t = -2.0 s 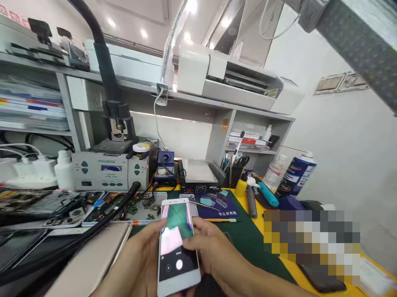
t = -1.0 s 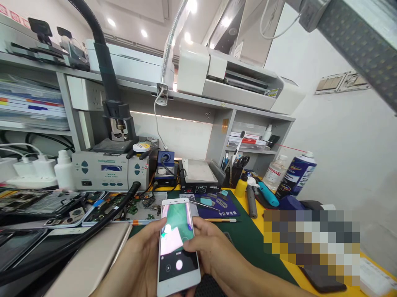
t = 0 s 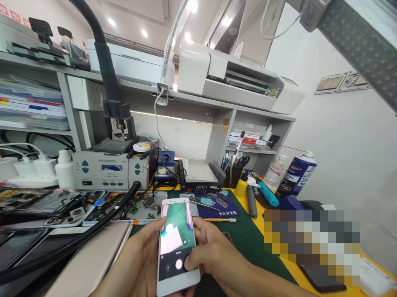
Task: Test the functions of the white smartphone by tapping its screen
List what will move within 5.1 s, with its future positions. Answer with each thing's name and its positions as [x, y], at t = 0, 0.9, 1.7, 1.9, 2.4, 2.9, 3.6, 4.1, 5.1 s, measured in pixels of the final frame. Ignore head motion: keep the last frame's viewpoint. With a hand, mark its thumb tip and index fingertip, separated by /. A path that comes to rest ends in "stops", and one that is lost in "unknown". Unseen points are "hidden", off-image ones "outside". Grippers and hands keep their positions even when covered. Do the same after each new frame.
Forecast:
left hand: [177, 216]/[199, 231] [174, 214]/[192, 221] [174, 212]/[194, 221] [174, 213]/[192, 220] [174, 211]/[188, 215] [175, 212]/[188, 215] [175, 211]/[189, 214] [174, 209]/[189, 216] [178, 246]/[195, 234]
right hand: [183, 269]/[171, 225] [185, 243]/[174, 223] [185, 241]/[174, 221] [180, 246]/[173, 222] [174, 270]/[171, 226] [174, 270]/[172, 224] [177, 271]/[173, 227] [191, 262]/[172, 221] [187, 270]/[171, 223]

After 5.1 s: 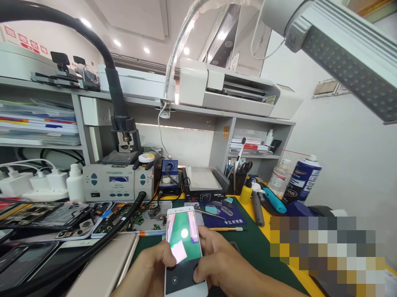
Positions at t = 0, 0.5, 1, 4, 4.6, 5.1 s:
left hand: [184, 257]/[201, 244] [180, 261]/[195, 237] [177, 268]/[191, 238] [181, 252]/[197, 237] [183, 244]/[200, 236] [185, 233]/[196, 230]
right hand: [195, 282]/[177, 234] [198, 271]/[177, 233] [201, 264]/[180, 235] [198, 270]/[177, 234] [197, 254]/[180, 235] [200, 265]/[179, 233]

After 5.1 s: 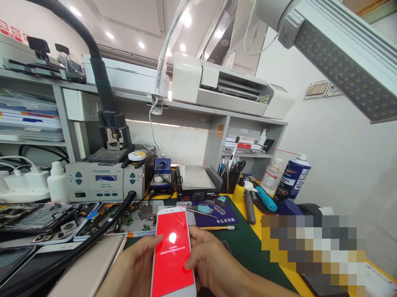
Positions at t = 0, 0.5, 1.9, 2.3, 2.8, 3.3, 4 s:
right hand: [188, 266]/[169, 233] [185, 260]/[169, 233] [172, 261]/[166, 236] [188, 258]/[170, 233] [183, 253]/[169, 234] [182, 261]/[168, 233] [182, 261]/[168, 234]

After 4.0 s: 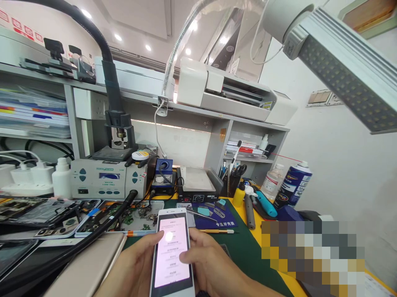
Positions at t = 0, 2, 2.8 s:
left hand: [174, 228]/[185, 229] [177, 235]/[191, 235] [176, 229]/[189, 233]
right hand: [182, 261]/[168, 234] [173, 287]/[165, 234] [182, 278]/[166, 234]

